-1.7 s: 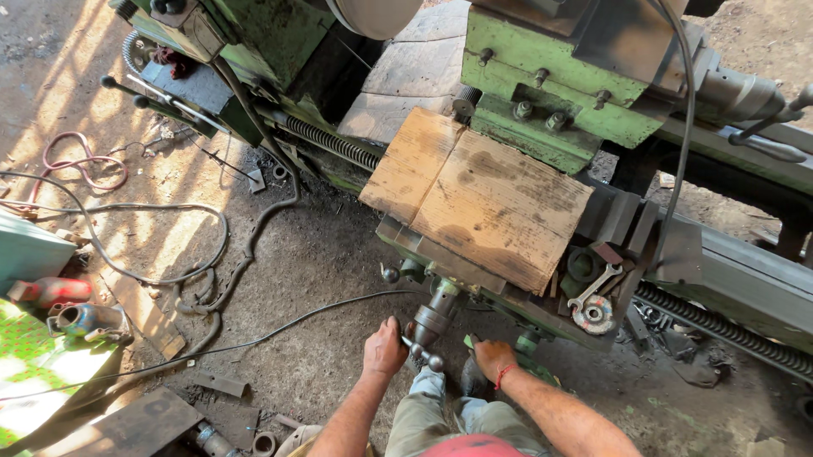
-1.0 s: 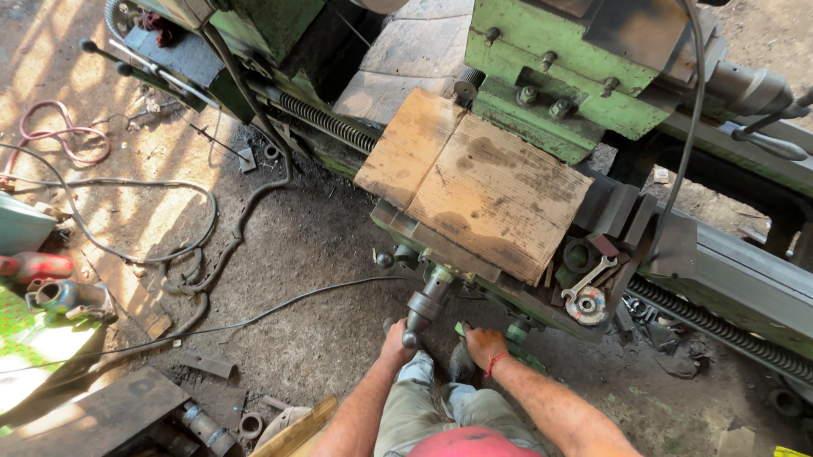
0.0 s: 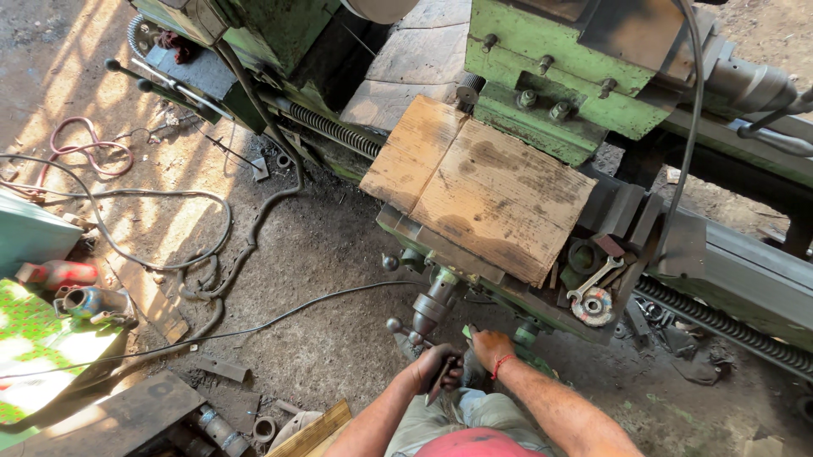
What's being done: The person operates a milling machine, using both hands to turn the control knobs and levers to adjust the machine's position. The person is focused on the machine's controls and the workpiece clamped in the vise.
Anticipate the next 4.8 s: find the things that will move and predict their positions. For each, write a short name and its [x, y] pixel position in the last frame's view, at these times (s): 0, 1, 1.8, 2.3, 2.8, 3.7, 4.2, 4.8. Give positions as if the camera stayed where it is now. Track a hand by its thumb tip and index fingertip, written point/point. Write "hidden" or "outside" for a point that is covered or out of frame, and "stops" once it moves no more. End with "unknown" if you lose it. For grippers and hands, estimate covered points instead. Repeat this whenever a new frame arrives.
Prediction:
steel ball crank handle: [415, 339] [415, 340] [417, 338] [412, 340] [424, 341] [432, 336] [415, 340] [413, 337]
left hand: [459, 352]/[455, 364] [424, 358]/[411, 328] [390, 342]/[400, 337] [384, 326]/[388, 326] [402, 332]/[394, 320] [433, 341]/[430, 328] [447, 341]/[445, 354] [462, 367]/[451, 374]

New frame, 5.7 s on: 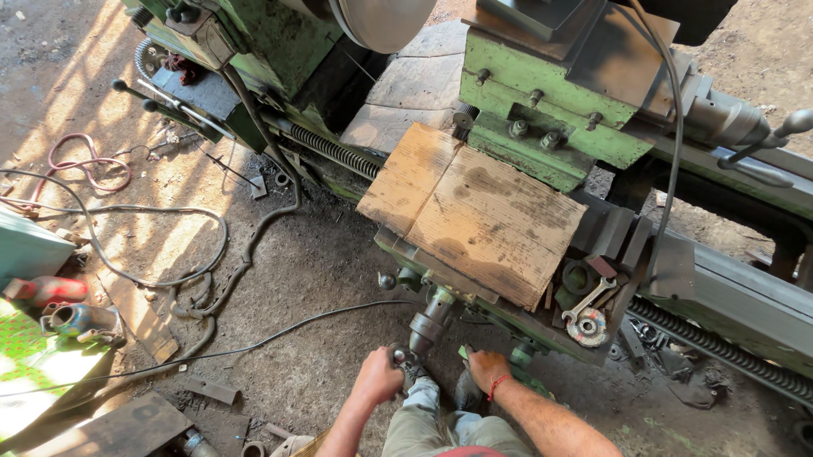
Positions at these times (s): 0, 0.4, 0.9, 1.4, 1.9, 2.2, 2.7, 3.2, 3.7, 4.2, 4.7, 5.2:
left hand: [393, 373]/[402, 364] [385, 360]/[389, 356] [385, 346]/[392, 346] [410, 358]/[404, 343] [438, 357]/[440, 370] [457, 366]/[455, 379] [448, 387]/[437, 388] [395, 368]/[400, 358] [382, 355]/[391, 351] [387, 346]/[393, 339] [420, 361]/[409, 344] [441, 354]/[440, 371]

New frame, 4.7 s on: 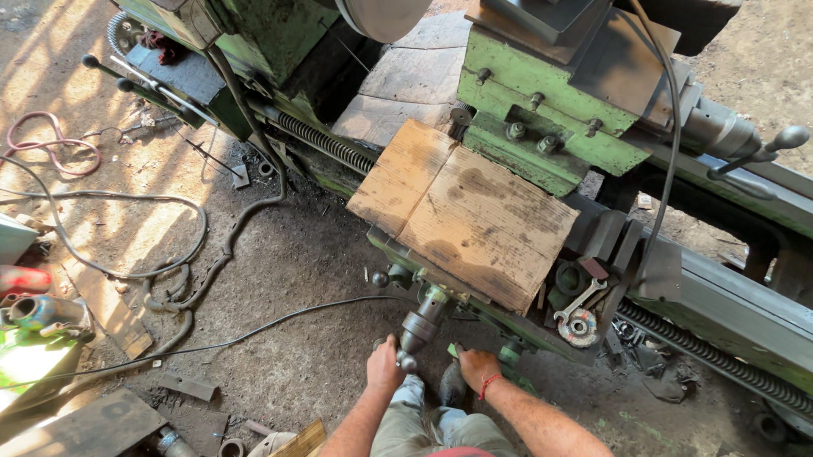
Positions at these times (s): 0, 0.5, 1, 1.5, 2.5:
left hand: [405, 359]/[394, 342] [426, 353]/[424, 370] [444, 370]/[441, 384] [441, 395]/[433, 400] [389, 374]/[402, 362]

